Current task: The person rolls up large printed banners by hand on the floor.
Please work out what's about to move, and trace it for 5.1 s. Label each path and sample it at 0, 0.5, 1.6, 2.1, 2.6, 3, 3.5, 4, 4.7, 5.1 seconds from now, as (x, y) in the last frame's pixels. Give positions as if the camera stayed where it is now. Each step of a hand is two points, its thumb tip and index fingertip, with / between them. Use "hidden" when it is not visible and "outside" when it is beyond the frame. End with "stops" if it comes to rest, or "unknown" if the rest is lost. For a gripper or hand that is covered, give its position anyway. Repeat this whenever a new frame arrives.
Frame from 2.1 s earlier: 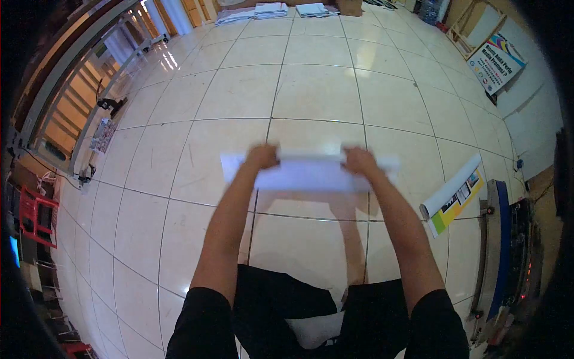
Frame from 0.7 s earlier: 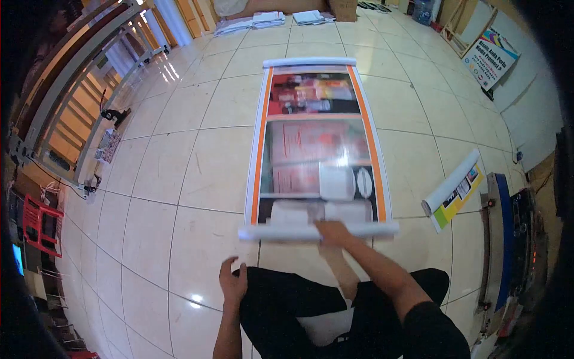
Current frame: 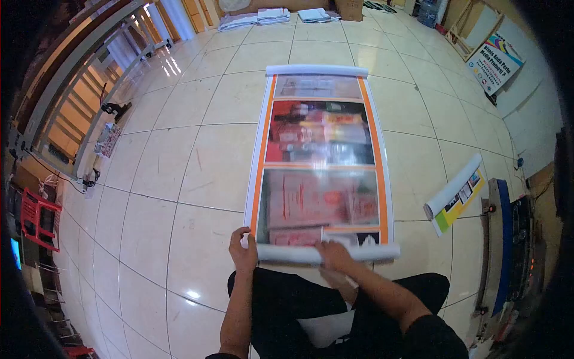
orange printed banner with white back: (319, 160) (319, 153) (322, 191) (323, 182) (327, 182) (320, 245) (325, 166) (329, 138) (314, 121) (325, 158)
left hand: (250, 237)/(248, 229) (219, 234)/(214, 229) (235, 233)/(237, 229) (214, 228)/(214, 224) (195, 240)/(200, 237) (274, 266)/(274, 245) (293, 145)/(294, 125) (290, 206)/(289, 190) (316, 241)/(308, 225) (319, 267)/(320, 245)
right hand: (322, 263)/(317, 245) (324, 233)/(318, 215) (310, 262)/(306, 245) (323, 237)/(323, 217) (327, 208)/(328, 188) (326, 274)/(320, 253) (359, 143)/(354, 126) (372, 200)/(370, 179) (331, 234)/(339, 222) (378, 235)/(389, 228)

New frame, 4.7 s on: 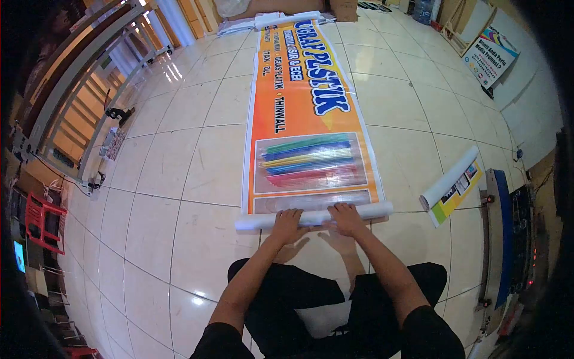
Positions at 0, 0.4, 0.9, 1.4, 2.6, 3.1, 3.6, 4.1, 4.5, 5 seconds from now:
orange printed banner with white back: (305, 117) (316, 151) (307, 140) (298, 105) (299, 133) (300, 151) (313, 154) (307, 145) (302, 114) (300, 155)
left hand: (309, 230)/(302, 216) (313, 257)/(313, 235) (315, 251)/(315, 226) (258, 220)/(251, 207) (209, 232)/(208, 227) (216, 229)/(224, 221) (223, 226)/(228, 220) (241, 217)/(227, 207) (211, 212)/(203, 205) (249, 220)/(244, 199)
right hand: (324, 224)/(332, 212) (371, 225)/(383, 218) (375, 223)/(387, 211) (314, 188)/(315, 166) (312, 202)/(317, 187) (311, 249)/(302, 228) (384, 236)/(390, 234) (298, 261)/(305, 240) (304, 186)/(304, 169) (288, 250)/(291, 230)

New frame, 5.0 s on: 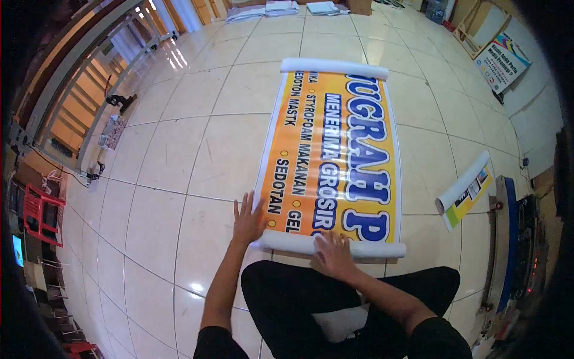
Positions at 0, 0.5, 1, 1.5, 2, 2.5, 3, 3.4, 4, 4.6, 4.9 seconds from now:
orange printed banner with white back: (329, 157) (332, 130) (332, 151) (337, 155) (345, 156) (325, 205) (332, 183) (326, 211) (343, 170) (344, 194) (335, 181)
left hand: (271, 224)/(265, 202) (224, 220)/(212, 211) (226, 253)/(216, 245) (233, 252)/(225, 243) (235, 253)/(228, 245) (240, 233)/(244, 224) (223, 222)/(219, 214) (323, 277)/(323, 246) (326, 207)/(327, 188) (347, 240)/(352, 218) (340, 179)/(339, 164)
right hand: (314, 258)/(318, 237) (323, 200)/(327, 182) (328, 209)/(337, 193) (335, 221)/(338, 204) (348, 194)/(350, 176) (332, 261)/(323, 241) (336, 203)/(340, 186) (327, 248)/(325, 229) (354, 214)/(361, 195) (407, 221)/(411, 218) (336, 239)/(344, 214)

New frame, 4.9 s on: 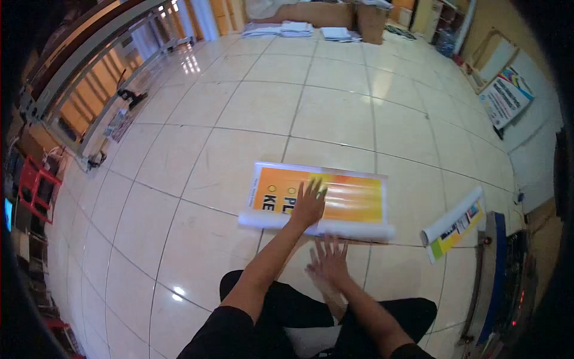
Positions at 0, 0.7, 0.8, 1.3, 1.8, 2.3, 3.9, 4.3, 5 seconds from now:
orange printed banner with white back: (318, 203) (307, 251) (311, 245) (342, 201) (446, 290) outside hidden hidden hidden
yellow and green printed banner with white back: (454, 223) (454, 223) (454, 223) (454, 223) (454, 223) (454, 223) (389, 248) (366, 253) (368, 223)
left hand: (323, 202)/(324, 187) (259, 240)/(255, 228) (252, 236)/(248, 226) (256, 234)/(256, 230) (267, 247)/(267, 244) (424, 276)/(423, 272) (338, 244)/(343, 232) (306, 255)/(295, 257) (328, 225)/(313, 217)
right hand: (314, 258)/(324, 235) (311, 273)/(322, 250) (325, 252)/(337, 231) (354, 220)/(359, 199) (443, 307)/(453, 292) outside (419, 340)/(427, 340) (412, 278)/(421, 274) (432, 214)/(430, 214)

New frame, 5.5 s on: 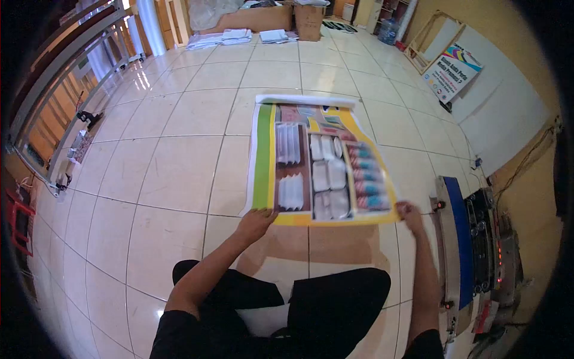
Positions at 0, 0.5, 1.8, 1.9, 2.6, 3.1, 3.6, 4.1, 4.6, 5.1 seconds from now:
yellow and green printed banner with white back: (314, 160) (308, 165) (300, 161) (301, 157) (300, 147) (300, 149) (297, 149) (294, 141) (290, 138) (289, 146)
left hand: (268, 223)/(277, 213) (255, 248)/(260, 244) (242, 230)/(242, 222) (263, 227)/(263, 207) (198, 214)/(191, 205) (203, 210)/(202, 205) (184, 196)/(185, 194) (180, 196)/(181, 194) stops
right hand: (398, 208)/(397, 205) (290, 259)/(288, 245) (335, 237)/(334, 230) (317, 227)/(318, 214) (298, 226)/(294, 210) (307, 230)/(307, 219) (295, 237)/(287, 221) (280, 221)/(276, 203) (277, 196)/(279, 181) (278, 182)/(286, 173)

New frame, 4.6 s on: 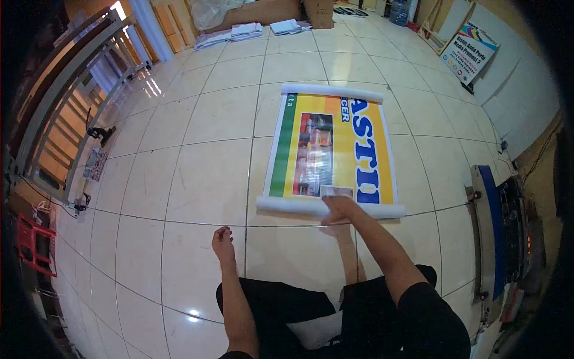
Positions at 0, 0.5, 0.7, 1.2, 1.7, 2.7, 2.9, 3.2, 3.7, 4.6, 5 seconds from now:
yellow and green printed banner with white back: (330, 151) (329, 158) (327, 165) (328, 168) (330, 186) (319, 203) (315, 213) (322, 175) (332, 166) (321, 132) (308, 167)
left hand: (226, 230)/(227, 228) (226, 230)/(227, 228) (227, 231)/(228, 229) (231, 231)/(232, 231) (241, 223)/(243, 220) (289, 251)/(284, 230) (311, 271)/(320, 247) (316, 211)/(317, 196) (258, 221)/(243, 202) (235, 239)/(225, 228) (235, 240)/(226, 230)
right hand: (325, 218)/(326, 201) (326, 204)/(332, 192) (315, 234)/(316, 214) (314, 224)/(313, 201) (319, 241)/(314, 221) (316, 243)/(316, 226) (329, 237)/(322, 222) (333, 180)/(337, 164) (328, 261)/(329, 242) (318, 214)/(324, 197) (313, 236)/(319, 219)

